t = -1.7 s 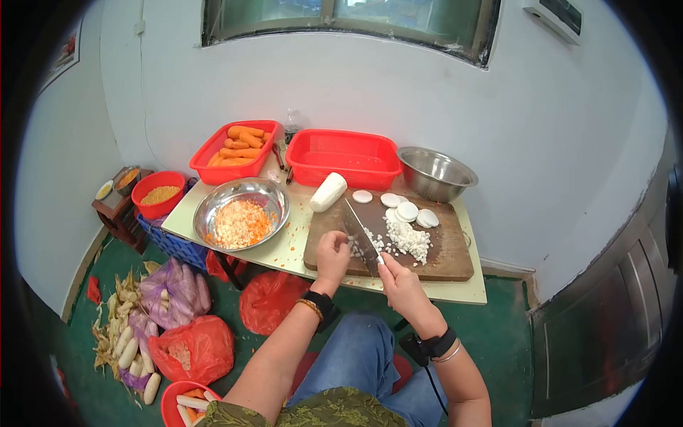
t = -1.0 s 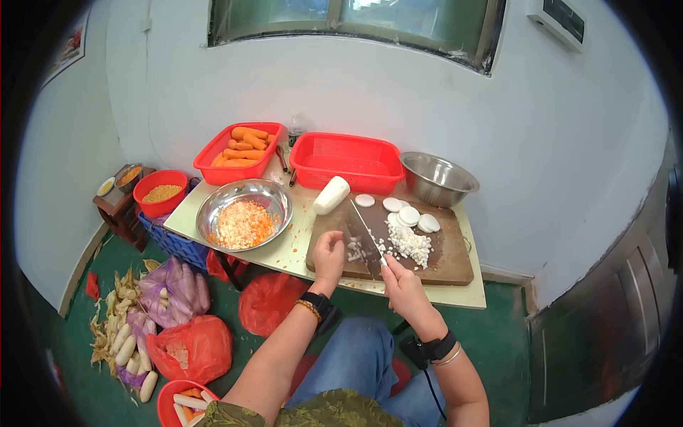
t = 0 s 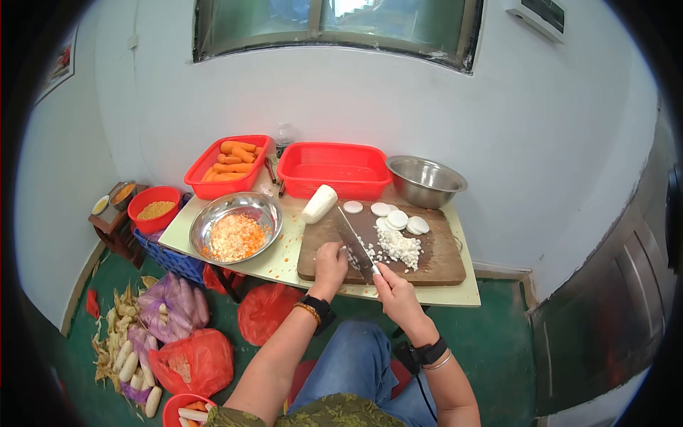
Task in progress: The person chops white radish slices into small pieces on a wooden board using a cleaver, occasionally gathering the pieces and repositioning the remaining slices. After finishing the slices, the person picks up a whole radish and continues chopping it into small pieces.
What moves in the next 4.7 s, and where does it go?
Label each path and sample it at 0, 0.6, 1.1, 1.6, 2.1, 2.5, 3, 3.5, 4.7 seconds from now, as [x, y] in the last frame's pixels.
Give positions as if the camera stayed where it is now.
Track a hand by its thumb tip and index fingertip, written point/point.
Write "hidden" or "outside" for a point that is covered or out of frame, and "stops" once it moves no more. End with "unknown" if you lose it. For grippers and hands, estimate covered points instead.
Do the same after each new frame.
steel cleaver: [359, 246] [433, 251] [443, 255] [440, 255] [443, 254] [441, 254] [439, 255] [439, 255] [454, 263]
stack of round white radish slices: [397, 219] [397, 219] [397, 219] [397, 219] [399, 216] [393, 213] [379, 195] [366, 202] [363, 203]
left hand: [345, 252]/[343, 245] [389, 256]/[368, 237] [423, 254]/[418, 236] [418, 246]/[410, 243] [406, 223]/[381, 206] [402, 225]/[378, 206] [385, 194]/[379, 193] [390, 211]/[383, 207] [361, 258]/[350, 242]
right hand: [376, 276]/[377, 262] [449, 279]/[437, 282] [456, 284]/[444, 294] [453, 284]/[441, 289] [454, 283]/[444, 284] [454, 284]/[444, 278] [453, 284]/[444, 277] [454, 284]/[444, 276] [460, 278]/[453, 273]

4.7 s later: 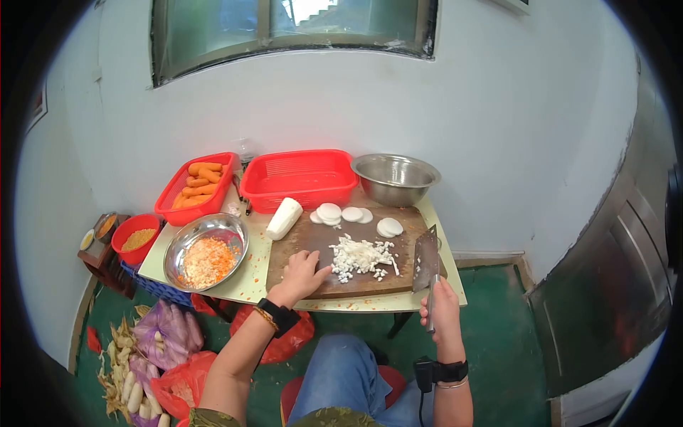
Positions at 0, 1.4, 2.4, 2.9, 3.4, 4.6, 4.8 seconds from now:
steel cleaver: [428, 266] [368, 239] [371, 238] [366, 247] [367, 237] stops
left hand: [330, 271]/[318, 254] [341, 241]/[343, 203] [344, 234]/[337, 232] [340, 243]/[336, 242] [342, 236]/[335, 233] [342, 230]/[336, 228] [340, 235]/[336, 233]
right hand: [436, 282]/[429, 276] [396, 256]/[395, 249] [386, 242]/[399, 239] [380, 255]/[394, 253] [383, 241]/[395, 240] stops

